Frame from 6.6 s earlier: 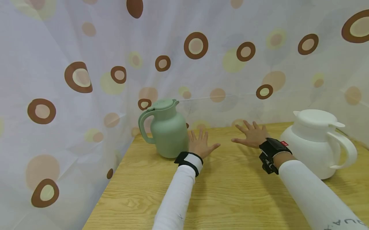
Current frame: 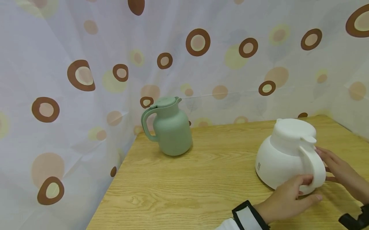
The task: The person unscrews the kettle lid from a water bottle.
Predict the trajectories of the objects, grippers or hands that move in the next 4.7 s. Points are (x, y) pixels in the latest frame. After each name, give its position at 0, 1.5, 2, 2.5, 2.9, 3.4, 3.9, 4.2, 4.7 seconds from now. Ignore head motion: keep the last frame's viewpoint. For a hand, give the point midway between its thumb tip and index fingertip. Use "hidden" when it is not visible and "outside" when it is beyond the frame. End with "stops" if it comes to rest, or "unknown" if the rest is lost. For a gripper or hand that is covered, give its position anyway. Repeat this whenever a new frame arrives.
left hand: (318, 184) (317, 190) (321, 177) (321, 181) stops

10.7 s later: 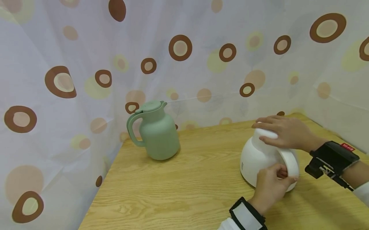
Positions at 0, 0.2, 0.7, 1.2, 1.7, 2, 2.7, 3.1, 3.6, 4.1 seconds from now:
right hand: (258, 132) (258, 132) (256, 129) (256, 131) (256, 131) (258, 129) (261, 131) (267, 134) (265, 134) (266, 130)

